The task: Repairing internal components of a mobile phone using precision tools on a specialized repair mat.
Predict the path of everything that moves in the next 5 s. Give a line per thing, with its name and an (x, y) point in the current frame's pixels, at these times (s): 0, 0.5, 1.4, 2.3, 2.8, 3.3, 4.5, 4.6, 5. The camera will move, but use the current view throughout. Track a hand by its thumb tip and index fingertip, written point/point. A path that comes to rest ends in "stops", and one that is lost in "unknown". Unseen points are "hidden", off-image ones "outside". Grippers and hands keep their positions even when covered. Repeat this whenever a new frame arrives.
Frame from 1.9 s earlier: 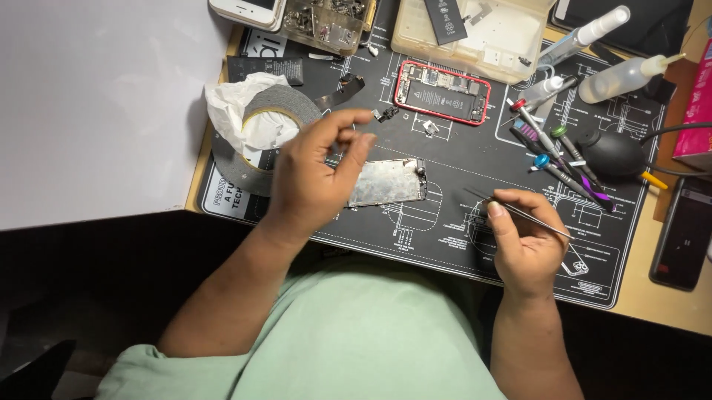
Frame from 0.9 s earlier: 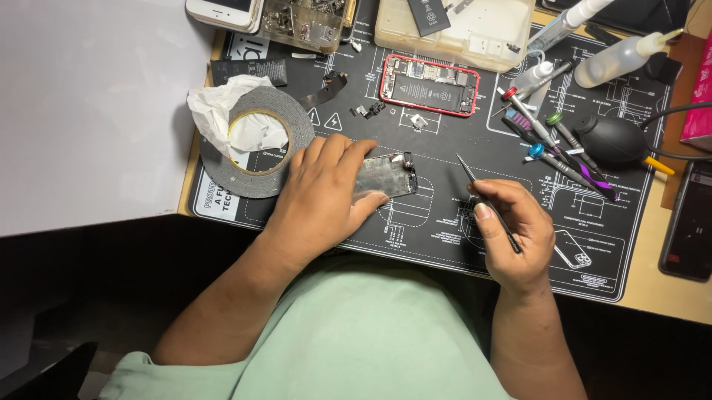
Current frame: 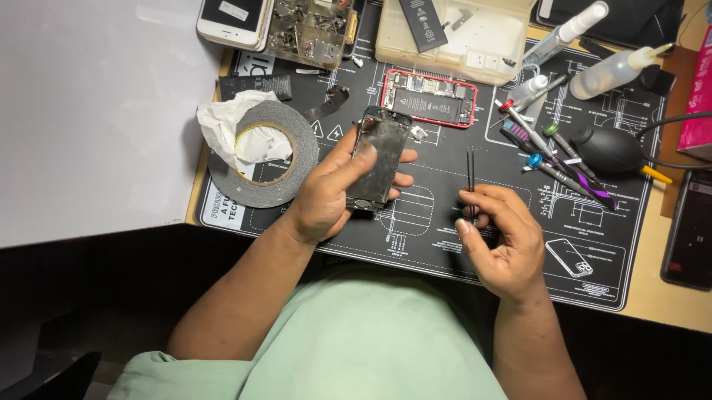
black tweezers: (472, 191) (459, 199) hidden hidden hidden hidden hidden hidden hidden
left hand: (373, 149)/(389, 128) (351, 135)/(397, 139) (360, 148)/(396, 138) (373, 150)/(409, 143) (370, 148)/(405, 145) (364, 145)/(399, 142) (360, 144)/(392, 139) stops
right hand: (463, 221)/(463, 198) (463, 214)/(448, 208) (426, 142)/(432, 129) (417, 156)/(421, 144) (417, 146)/(417, 144) (420, 144)/(422, 145) (405, 147)/(406, 139) (410, 144)/(410, 141) (410, 142)/(413, 144)

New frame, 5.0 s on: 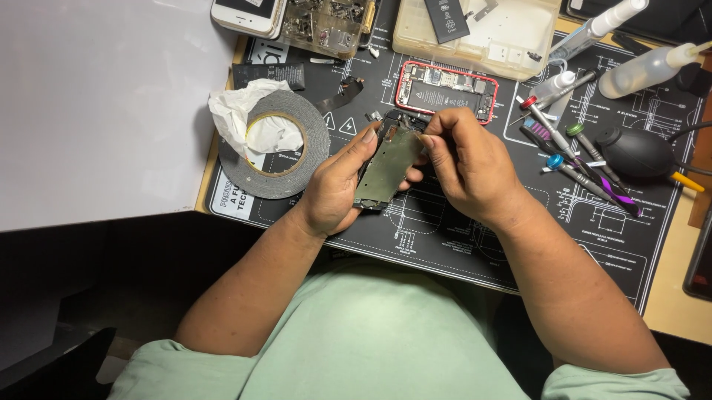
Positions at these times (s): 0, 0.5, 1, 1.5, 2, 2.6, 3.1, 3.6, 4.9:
right hand: (424, 137)/(427, 140) (415, 140)/(416, 129) (411, 141)/(415, 135) (425, 136)/(425, 136) (422, 135)/(409, 132) (430, 142)/(409, 139) (434, 160)/(411, 160) (431, 164)/(410, 165) (444, 135)/(427, 127)

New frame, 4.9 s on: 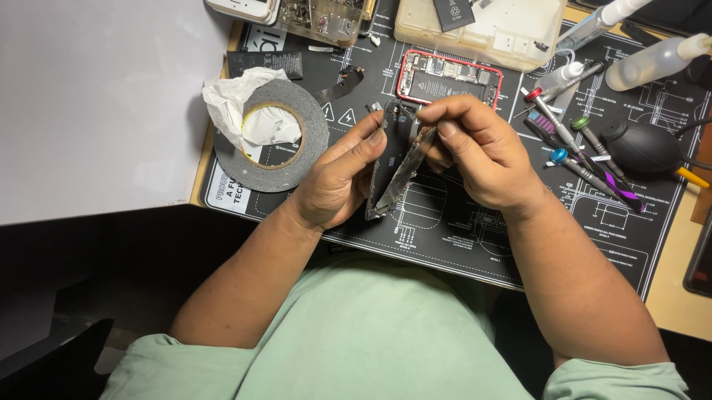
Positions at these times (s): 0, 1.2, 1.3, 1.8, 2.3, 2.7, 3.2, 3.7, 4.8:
phone screen assembly with metal backplate: (395, 160) (399, 145) (399, 145) (401, 143) (399, 142) (380, 145) (383, 146) (388, 153) (389, 155)
left hand: (382, 133)/(410, 117) (385, 149)/(393, 94) (384, 149)/(393, 94) (380, 149)/(390, 91) (384, 153)/(387, 91) (367, 133)/(386, 93) (354, 117)/(399, 105) (363, 119)/(413, 139) (396, 147)/(424, 135)
right hand: (447, 129)/(430, 120) (423, 157)/(425, 87) (425, 156)/(425, 88) (439, 145)/(432, 86) (427, 145)/(430, 89) (423, 164)/(424, 96) (428, 143)/(421, 106) (424, 142)/(429, 94) (410, 151)/(411, 124)

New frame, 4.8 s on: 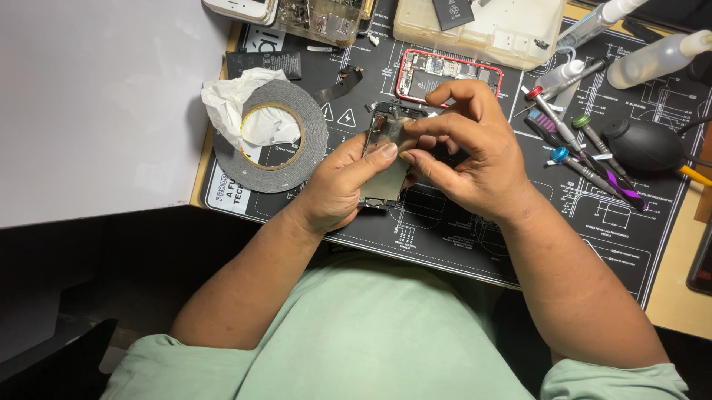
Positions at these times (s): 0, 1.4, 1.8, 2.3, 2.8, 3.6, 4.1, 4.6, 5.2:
phone screen assembly with metal backplate: (388, 156) (403, 146) (404, 153) (407, 171) (402, 168) (404, 161) (394, 150) (406, 160) (409, 159)
left hand: (395, 147)/(423, 135) (389, 156)/(395, 134) (377, 169)/(397, 132) (397, 178)/(400, 168) (393, 172)/(396, 163) (415, 173)/(411, 106) (410, 161)/(393, 83) (408, 163)/(409, 103) (405, 163)/(410, 111)
right hand: (409, 151)/(410, 125) (428, 145)/(424, 137) (423, 154)/(418, 148) (414, 177)/(411, 154) (415, 166)/(411, 161) (445, 136)/(439, 108) (426, 147)/(430, 100) (431, 143)/(437, 109) (435, 133)/(441, 102)

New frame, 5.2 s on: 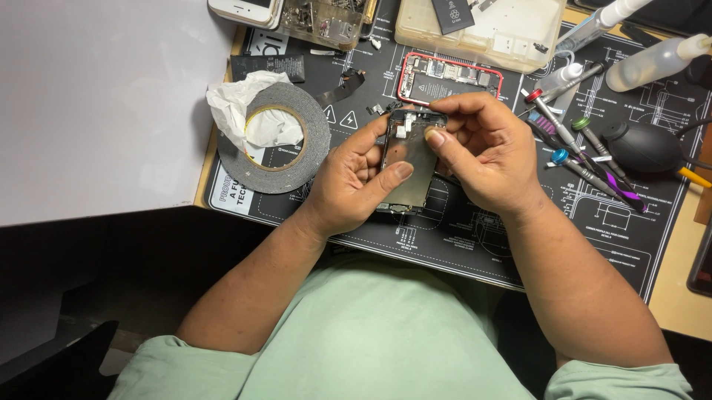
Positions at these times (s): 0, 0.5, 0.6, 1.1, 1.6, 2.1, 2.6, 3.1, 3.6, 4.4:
phone screen assembly with metal backplate: (409, 160) (421, 151) (419, 145) (357, 120) (330, 117) (334, 119) (344, 123) (351, 125) stops
red-capped silver screwdriver: (556, 123) (556, 123) (556, 123) (556, 123) (556, 123) (580, 110) (588, 88) (616, 83) (525, 97) (542, 64)
small dropper bottle with white cap: (558, 79) (558, 79) (558, 79) (558, 79) (558, 79) (558, 79) (558, 79) (558, 79) (521, 77) outside
left hand: (406, 163)/(411, 113) (396, 165)/(404, 116) (394, 157)/(396, 103) (384, 145)/(385, 107) (358, 118)/(357, 73) (376, 135)/(377, 91) (381, 142)/(389, 101) (386, 147)/(397, 105) (391, 148)/(397, 105) (384, 151)/(398, 110)
right hand: (436, 135)/(441, 104) (445, 125)/(457, 93) (448, 120)/(460, 86) (414, 154)/(414, 138) (583, 122)/(586, 116) (588, 132)/(603, 127) (581, 121)/(592, 125) (601, 101)/(588, 92) (516, 94)/(530, 71) (530, 5)/outside

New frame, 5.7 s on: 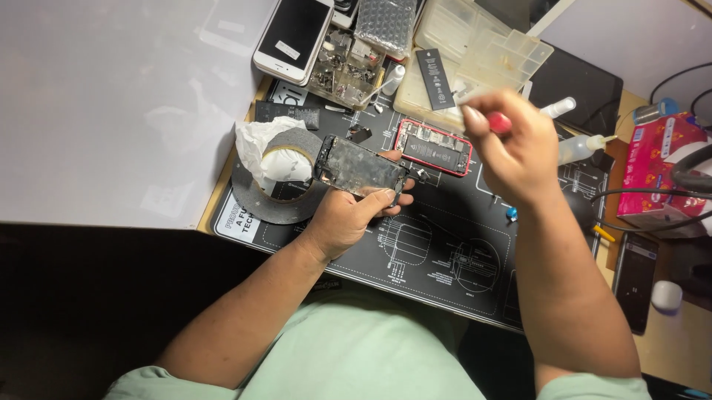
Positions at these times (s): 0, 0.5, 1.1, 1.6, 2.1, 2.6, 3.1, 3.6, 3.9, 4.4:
phone screen assembly with metal backplate: (360, 170) (371, 170) (379, 171) stops
red-capped silver screwdriver: (489, 120) (499, 196) (478, 196) (473, 195) (466, 199) (463, 199) (471, 193) stops
left hand: (392, 192)/(400, 162) (407, 197)/(413, 181) (411, 202)/(417, 187) (410, 203)/(417, 191) (408, 200)/(409, 193) (415, 197)/(422, 191) (411, 199)/(419, 195) stops
right hand: (476, 112)/(466, 105) (472, 194)/(476, 180) (453, 204)/(528, 171) (448, 200)/(507, 170) (441, 197)/(487, 181) (439, 202)/(475, 188) (454, 201)/(500, 168) (460, 199)/(510, 168) (460, 197)/(514, 165) (447, 202)/(509, 166)

